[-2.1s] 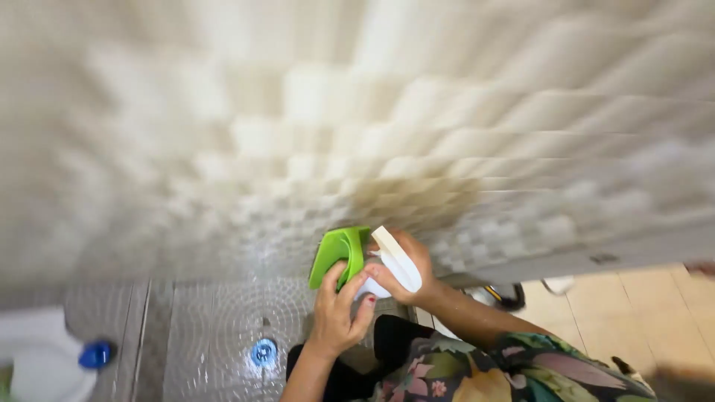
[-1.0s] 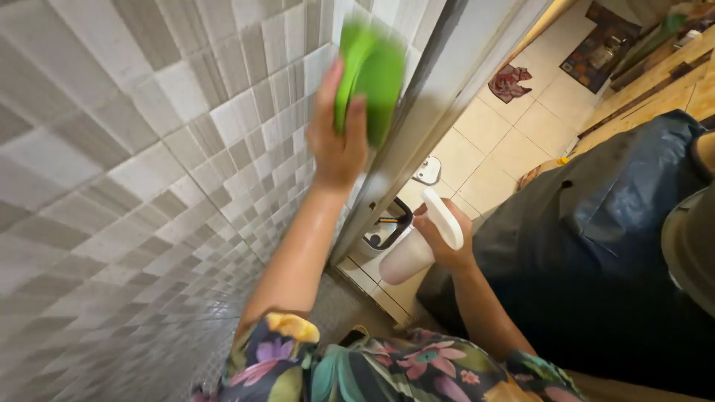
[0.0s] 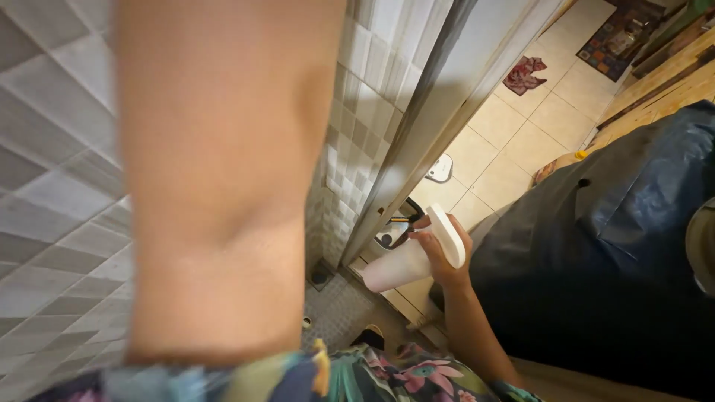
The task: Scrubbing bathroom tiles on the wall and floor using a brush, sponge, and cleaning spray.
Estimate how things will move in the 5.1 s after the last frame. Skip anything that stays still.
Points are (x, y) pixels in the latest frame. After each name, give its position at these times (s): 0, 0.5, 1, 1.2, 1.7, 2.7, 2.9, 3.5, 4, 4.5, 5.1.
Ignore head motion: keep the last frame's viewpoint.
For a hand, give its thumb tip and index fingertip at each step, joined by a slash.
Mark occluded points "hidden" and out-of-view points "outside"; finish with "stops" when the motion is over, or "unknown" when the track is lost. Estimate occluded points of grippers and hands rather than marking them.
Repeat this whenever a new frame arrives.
green scrub brush: (350, 126) (353, 111) (364, 136) (355, 126) (342, 150) (292, 137) (266, 55) (280, 94) (245, 174) (212, 249) (200, 273)
white spray bottle: (413, 255) (409, 255) (405, 261) (401, 263) (398, 264) (400, 272) (405, 270) (416, 269) (412, 269) (377, 280) (320, 318)
left hand: outside (337, 134)/(321, 108) (341, 134)/(327, 106) (341, 137)/(327, 108) (331, 148)/(317, 124) (310, 131)/(318, 107) (289, 96)/(302, 77) (309, 132)/(319, 111) (261, 146)/(277, 121) (223, 242)/(237, 224) (239, 281)/(211, 257)
right hand: (422, 233)/(424, 216) (419, 236)/(419, 219) (410, 242)/(409, 224) (408, 245)/(406, 225) (404, 248)/(400, 228) (402, 255)/(395, 234) (407, 259)/(399, 238) (422, 258)/(412, 239) (417, 253)/(407, 233) (382, 258)/(371, 239) (310, 308)/(303, 285)

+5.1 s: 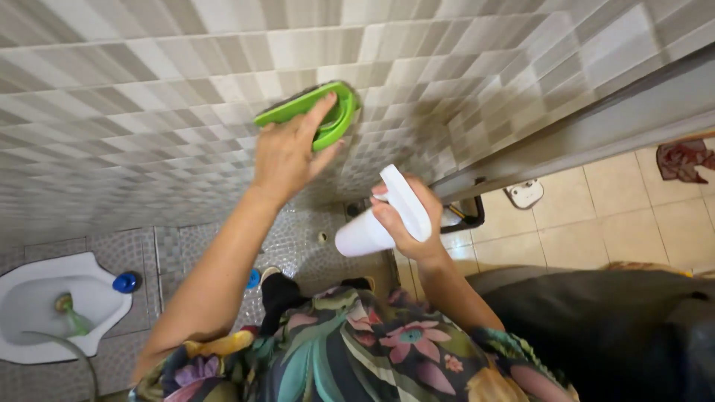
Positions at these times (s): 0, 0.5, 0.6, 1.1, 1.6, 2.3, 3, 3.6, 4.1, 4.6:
green scrub brush: (313, 113) (309, 99) (309, 96) (308, 104) (328, 104) (417, 172) (425, 119) (459, 78) (377, 113) (423, 128)
white spray bottle: (382, 220) (310, 167) (314, 158) (330, 155) (305, 156) (320, 138) (293, 131) (309, 136) (288, 159) (298, 162)
left hand: (333, 145)/(333, 104) (304, 206)/(318, 134) (305, 199)/(323, 133) (329, 180)/(341, 127) (317, 163)/(315, 113) (361, 121)/(363, 106) (317, 124)/(320, 114) (323, 134)/(328, 122) (299, 143)/(311, 131) (311, 156)/(321, 146)
right hand: (381, 205)/(386, 183) (302, 146)/(328, 132) (298, 144)/(330, 130) (297, 165)/(342, 121) (326, 136)/(318, 128) (424, 168)/(429, 167) (453, 121)/(446, 116) (478, 102)/(461, 104) (391, 124)/(395, 122) (531, 111)/(545, 105)

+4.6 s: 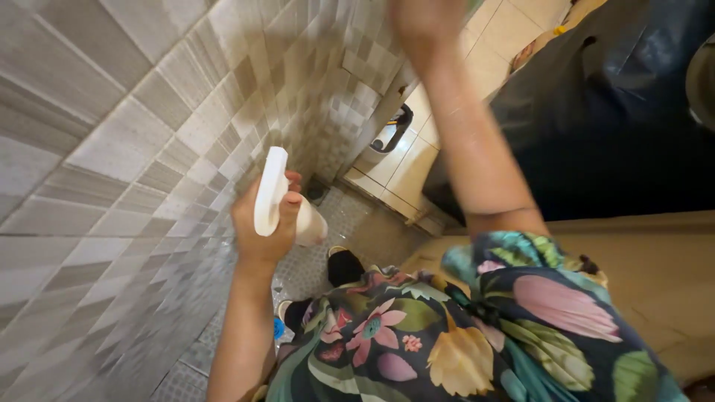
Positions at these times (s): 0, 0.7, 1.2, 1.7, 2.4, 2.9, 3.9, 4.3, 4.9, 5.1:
green scrub brush: (337, 87) (386, 64) (386, 105) (399, 88) (395, 92) (370, 85) outside outside outside outside
white spray bottle: (287, 204) (272, 220) (277, 218) (285, 219) (287, 217) (286, 218) (270, 231) (286, 219) (283, 201) (273, 199)
left hand: (296, 192)/(288, 176) (287, 210)/(278, 192) (291, 210)/(284, 193) (300, 211)/(293, 193) (303, 211)/(296, 197) (304, 213)/(298, 197) (286, 220)/(279, 205) (301, 214)/(297, 197) (295, 190)/(292, 176) (290, 195)/(281, 182)
right hand: (408, 3)/outside (361, 96)/(363, 67) (376, 116)/(374, 97) (380, 108)/(379, 88) (379, 109)/(383, 89) (360, 107)/(353, 88) (414, 38)/(414, 6) outside outside outside

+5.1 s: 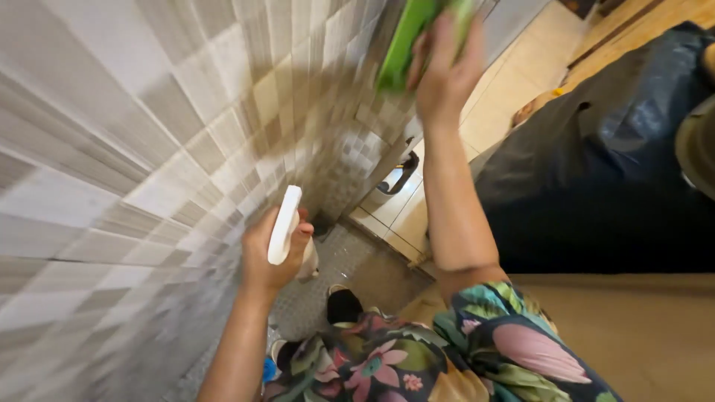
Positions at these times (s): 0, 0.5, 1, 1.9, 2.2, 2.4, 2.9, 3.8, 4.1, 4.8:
green scrub brush: (419, 36) (334, 157) (332, 151) (322, 158) (233, 236) (322, 147) (282, 118) (218, 271) (113, 319) (233, 261)
white spray bottle: (292, 232) (296, 243) (299, 225) (254, 309) (236, 321) (226, 346) (209, 362) outside outside outside
left hand: (308, 230)/(300, 217) (307, 230)/(296, 220) (311, 206)/(299, 200) (257, 289)/(247, 279) (247, 303)/(234, 293) (229, 329)/(217, 307) (216, 341)/(206, 321) outside outside outside/(181, 401)
right hand: (419, 34)/(418, 30) (356, 142)/(345, 148) (347, 139)/(344, 143) (329, 155)/(335, 148) (259, 232)/(268, 216) (318, 154)/(325, 136) (281, 147)/(289, 132) (225, 287)/(208, 286) (149, 335)/(121, 336) (244, 275)/(233, 276)

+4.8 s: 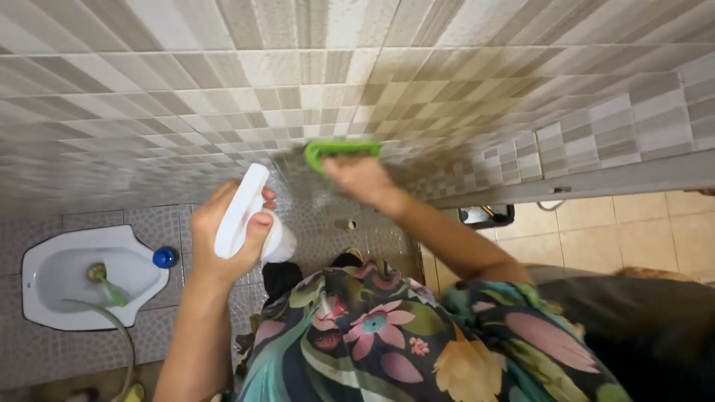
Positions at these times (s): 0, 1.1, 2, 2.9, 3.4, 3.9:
green scrub brush: (341, 151) (458, 130) (345, 199) (369, 178) (353, 181) (386, 170)
white spray bottle: (255, 221) (321, 177) (240, 187) (311, 191) (303, 201) (307, 198)
left hand: (274, 213)/(266, 195) (343, 175)/(337, 162) (262, 189)/(255, 181) (321, 203)/(323, 189) (312, 209)/(314, 197) (320, 199)/(326, 190)
right hand: (338, 168)/(331, 160) (471, 134)/(462, 135) (350, 196)/(355, 199) (375, 180)/(382, 179) (352, 182)/(363, 179) (392, 170)/(400, 167)

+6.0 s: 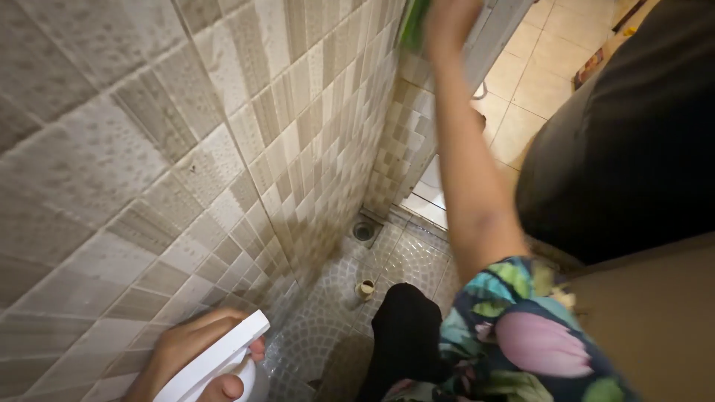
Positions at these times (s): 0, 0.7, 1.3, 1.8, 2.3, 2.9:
green scrub brush: (414, 22) (403, 86) (356, 100) (298, 91) hidden hidden
white spray bottle: (223, 366) (222, 375) (216, 377) (225, 387) outside outside
left hand: (237, 378)/(261, 339) (230, 399)/(256, 350) (227, 397)/(252, 347) (240, 390)/(258, 359) outside/(257, 378) outside
right hand: (439, 18)/(438, 12) (423, 66)/(425, 60) (360, 111)/(371, 98) (286, 122)/(314, 101) (272, 147)/(301, 134) (192, 248)/(252, 235)

